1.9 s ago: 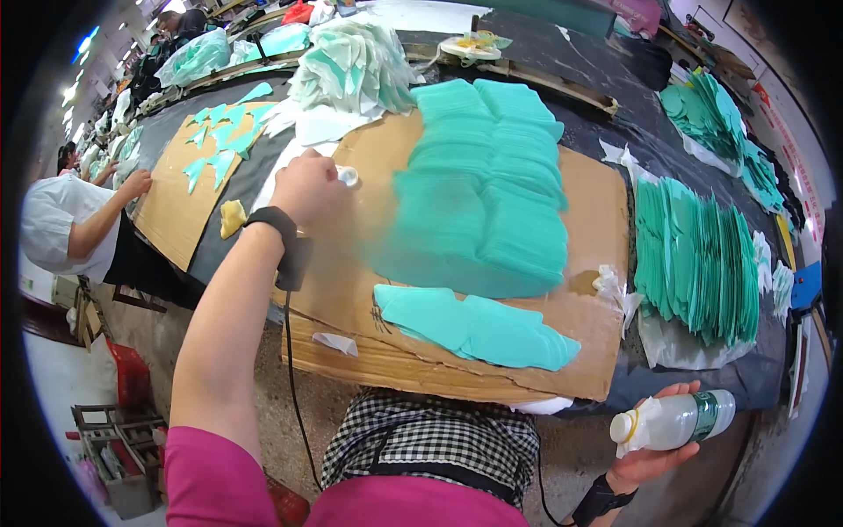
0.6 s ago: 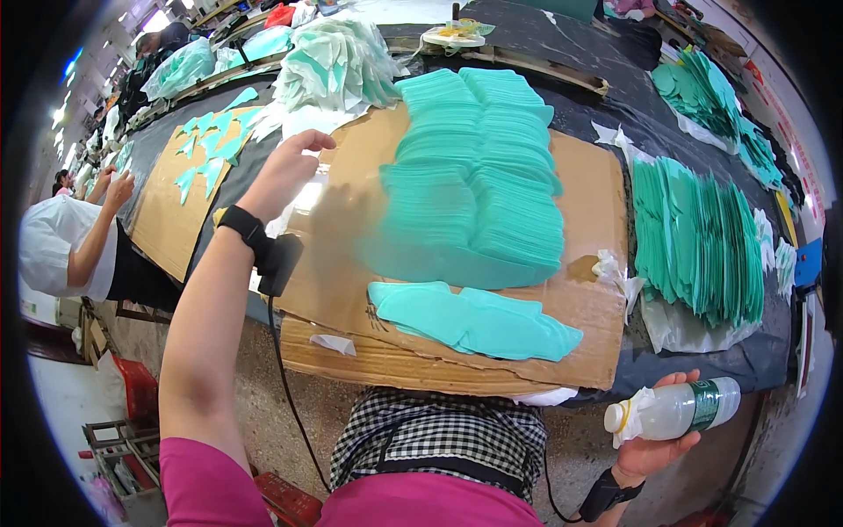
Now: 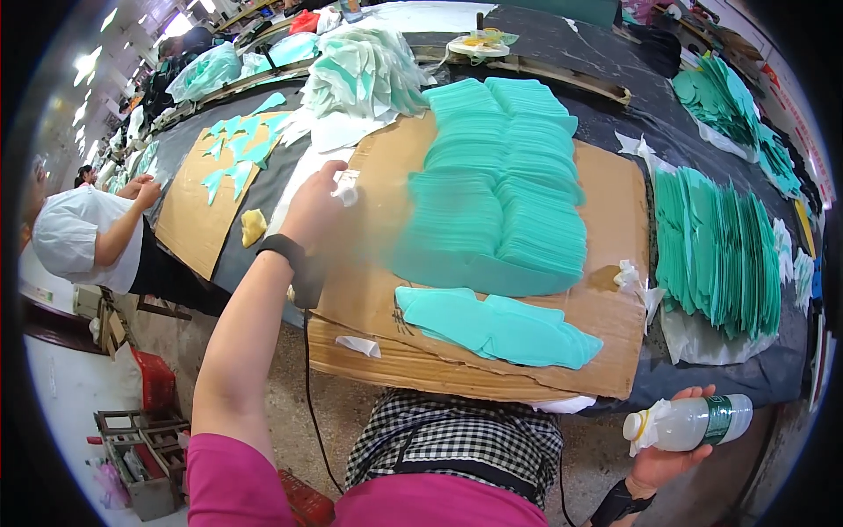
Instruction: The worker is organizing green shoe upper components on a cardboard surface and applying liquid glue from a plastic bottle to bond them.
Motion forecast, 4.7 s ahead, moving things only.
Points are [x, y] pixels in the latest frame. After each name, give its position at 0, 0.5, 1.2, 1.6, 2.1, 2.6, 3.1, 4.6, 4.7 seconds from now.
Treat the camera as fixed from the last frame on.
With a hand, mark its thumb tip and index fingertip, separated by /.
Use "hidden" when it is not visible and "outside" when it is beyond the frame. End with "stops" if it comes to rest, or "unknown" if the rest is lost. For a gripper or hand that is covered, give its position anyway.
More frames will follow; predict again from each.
clear plastic glue bottle with green label: [690, 423] [687, 416] [694, 410] [692, 413] [691, 407] stops
white bottle cap: [346, 195] [346, 196] [346, 197] [341, 176] [366, 189] stops
left hand: [338, 199]/[342, 168] [327, 181]/[347, 156] [344, 194]/[349, 166] [339, 179]/[338, 149] [344, 186]/[339, 138] [335, 178]/[348, 143] [354, 199]/[376, 162] [406, 268]/[416, 206] [401, 265]/[412, 206]
right hand: [707, 451]/[711, 386] [704, 448]/[706, 380] [711, 444]/[712, 377] [711, 444]/[710, 378] [710, 437]/[709, 370] [705, 436]/[705, 371] [699, 433]/[699, 369] [707, 435]/[706, 367] [708, 435]/[706, 365]

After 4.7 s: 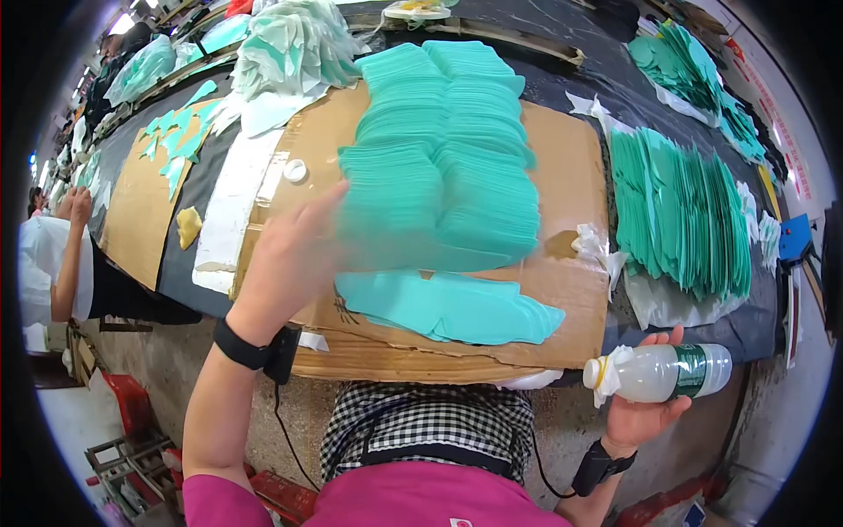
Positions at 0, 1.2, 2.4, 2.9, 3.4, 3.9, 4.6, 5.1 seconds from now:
clear plastic glue bottle with green label: [661, 373] [673, 338] [595, 260] [593, 277] [642, 268] [431, 255] [652, 287] [279, 337]
green shoe upper piece: hidden [458, 298] [430, 302] stops
left hand: [338, 250]/[342, 185] [398, 288]/[407, 278] [306, 325]/[313, 306] [291, 344]/[289, 325] [307, 347]/[306, 330] [307, 356]/[306, 338] [333, 355]/[330, 333] [317, 370]/[301, 349]
right hand: [687, 404]/[678, 331] [718, 382]/[708, 288] [529, 278]/[573, 233] [514, 305]/[563, 246] [585, 271]/[624, 241] [355, 317]/[384, 250] [614, 292]/[658, 251] [302, 372]/[303, 275]

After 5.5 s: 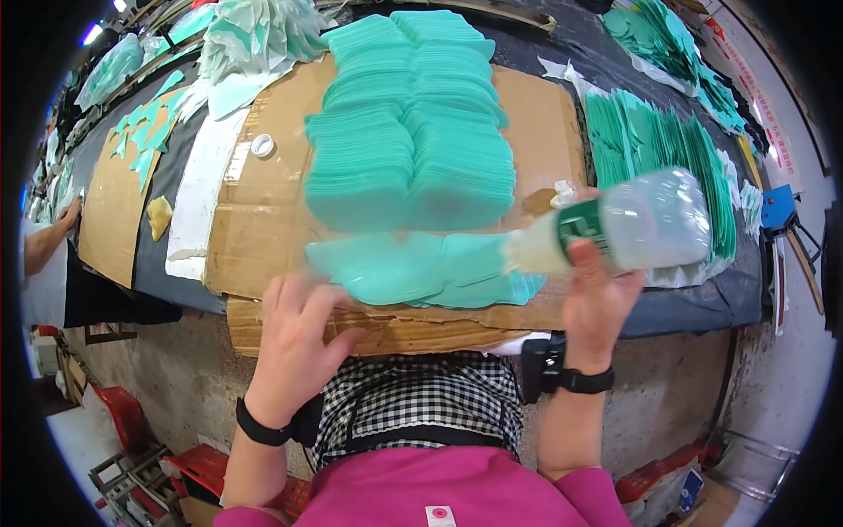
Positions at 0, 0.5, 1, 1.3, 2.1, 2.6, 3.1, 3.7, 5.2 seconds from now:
clear plastic glue bottle with green label: [616, 227] [644, 284] [651, 290] [651, 281] [566, 251] [614, 262] [541, 271] [603, 287] [337, 323]
green shoe upper piece: [411, 265] [423, 264] [436, 254] [435, 271] [397, 272] [407, 273] [402, 269] [425, 269] [425, 269]
left hand: [348, 334]/[340, 305] [366, 312]/[364, 268] [380, 286]/[370, 276] [373, 266]/[359, 260] [316, 307]/[315, 286] [354, 321]/[357, 284] [350, 304]/[354, 278] [265, 303]/[264, 284] [260, 307]/[265, 287]
right hand: [575, 244]/[612, 196] [690, 298]/[671, 251] [698, 307]/[677, 255] [710, 304]/[683, 238] [402, 313]/[432, 241] [568, 268]/[620, 222] [445, 289]/[522, 206] [531, 297]/[610, 236] [325, 326]/[344, 239]

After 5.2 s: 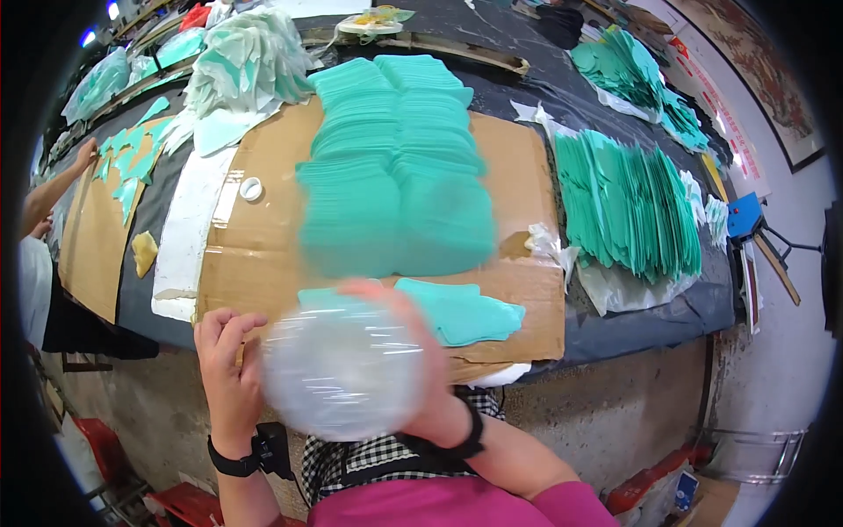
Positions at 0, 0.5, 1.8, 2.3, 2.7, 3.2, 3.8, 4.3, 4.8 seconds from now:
clear plastic glue bottle with green label: [345, 366] [596, 290] [604, 309] [510, 261] [577, 302] [298, 251] [460, 375] [531, 371] [429, 260]
green shoe upper piece: [435, 308] [435, 308] [414, 313] [382, 310] [394, 314] [437, 318] [381, 308] [384, 316] [325, 312]
left hand: [254, 349]/[259, 329] [257, 300]/[252, 272] [374, 327]/[372, 291] [316, 342]/[321, 322] [343, 337]/[345, 319] [289, 353]/[293, 332] [315, 333]/[330, 314] [322, 325]/[344, 319] [265, 363]/[262, 335]
right hand: [331, 369]/[351, 288] [540, 310]/[576, 266] [582, 331]/[604, 263] [410, 344]/[442, 266] [517, 320]/[573, 261] [304, 320]/[319, 227] [393, 375]/[401, 304] [449, 381]/[485, 312] [341, 332]/[362, 263]

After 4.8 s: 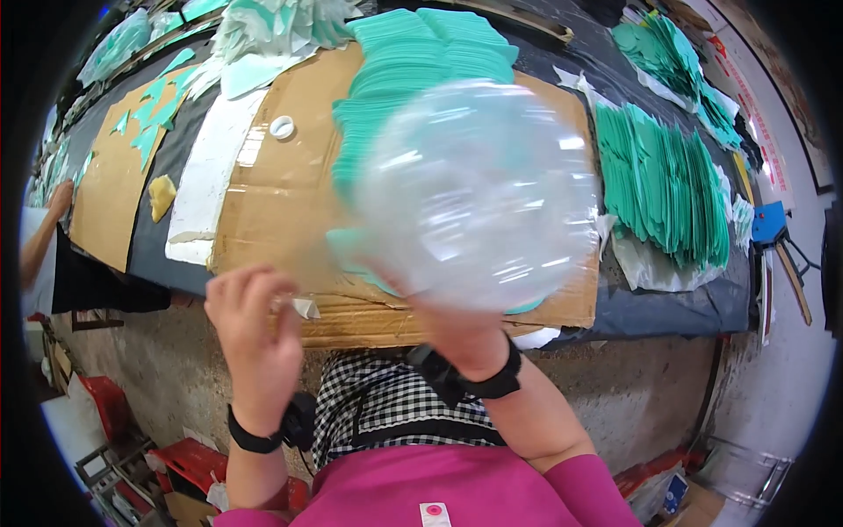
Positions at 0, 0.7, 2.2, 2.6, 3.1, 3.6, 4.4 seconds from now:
clear plastic glue bottle with green label: [472, 200] [646, 293] [583, 249] [563, 256] [463, 254] [380, 314] [558, 210]
green shoe upper piece: [353, 250] [449, 268] [427, 266] stops
left hand: [280, 310]/[280, 279] [394, 312]/[407, 273] [361, 314]/[387, 286] [356, 321]/[377, 291] [341, 319]/[358, 296] [313, 316]/[321, 299] [276, 323]/[291, 297]
right hand: [368, 274]/[399, 197] [624, 294]/[661, 254] [465, 298]/[504, 219] [469, 286]/[517, 214] [404, 296]/[433, 221] [371, 313]/[385, 227] [466, 264]/[516, 195]

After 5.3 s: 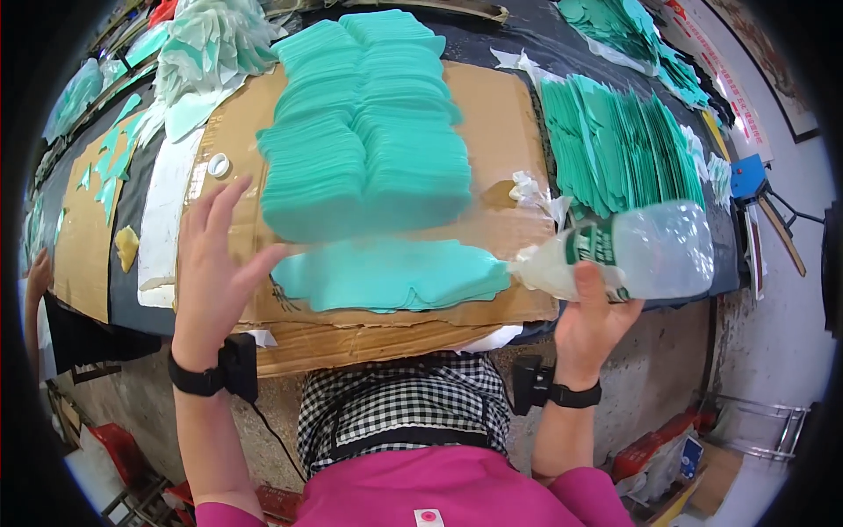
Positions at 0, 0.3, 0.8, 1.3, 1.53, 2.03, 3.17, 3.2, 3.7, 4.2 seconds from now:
clear plastic glue bottle with green label: [619, 253] [560, 190] [656, 294] [568, 232] [491, 280] [489, 300] [597, 276] [589, 271] [525, 208] [307, 398]
green shoe upper piece: hidden hidden [385, 217] [387, 275] [372, 274] [365, 274] [367, 276] [366, 277] [366, 270] [366, 270]
left hand: [261, 245]/[241, 184] [291, 226]/[278, 143] [281, 265]/[281, 227] [351, 286]/[352, 246] [343, 295]/[341, 278] [324, 317]/[327, 299] [286, 326]/[304, 305] [283, 326]/[300, 306] [244, 347]/[253, 320] [254, 350]/[243, 324]
right hand: [574, 260]/[625, 227] [493, 238]/[541, 176] [702, 316]/[684, 255] [495, 264]/[555, 200] [423, 309]/[468, 236] [456, 316]/[463, 243] [546, 288]/[602, 243] [541, 283]/[596, 241] [455, 242]/[523, 182] [310, 369]/[275, 295]

